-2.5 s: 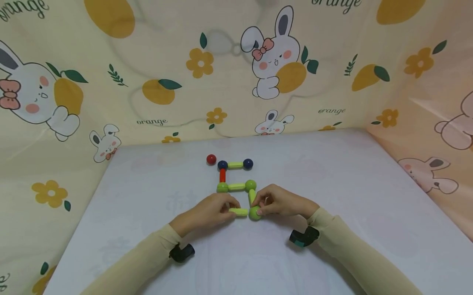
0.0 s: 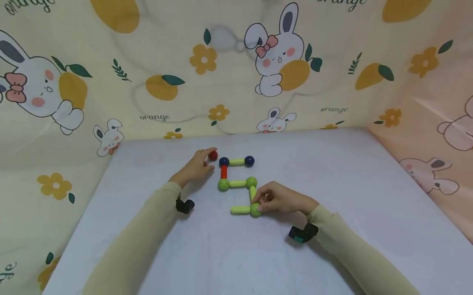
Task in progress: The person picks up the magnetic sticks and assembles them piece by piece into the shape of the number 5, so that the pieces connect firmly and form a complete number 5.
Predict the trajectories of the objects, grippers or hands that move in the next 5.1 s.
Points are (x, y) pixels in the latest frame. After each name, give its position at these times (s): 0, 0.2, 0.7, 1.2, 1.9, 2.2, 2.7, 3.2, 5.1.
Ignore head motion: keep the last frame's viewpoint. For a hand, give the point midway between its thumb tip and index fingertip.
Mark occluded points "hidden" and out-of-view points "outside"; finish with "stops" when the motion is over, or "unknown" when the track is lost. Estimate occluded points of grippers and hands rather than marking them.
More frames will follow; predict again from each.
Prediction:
red magnetic ball: (213, 156) (213, 156) (209, 159) (207, 164) (206, 169) (204, 170) (207, 182) (211, 192) (223, 207)
left hand: (220, 158) (221, 157) (217, 160) (215, 162) (215, 169) (211, 169) (215, 183) (219, 195) (231, 208)

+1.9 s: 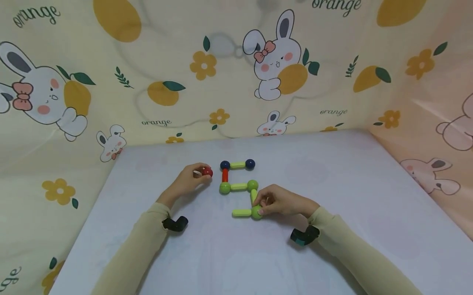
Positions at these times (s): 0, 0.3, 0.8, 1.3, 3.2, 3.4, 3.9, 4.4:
red magnetic ball: (207, 172) (205, 173) (208, 185) (212, 195) (224, 210) stops
left hand: (215, 172) (212, 172) (216, 186) (220, 198) (232, 211) stops

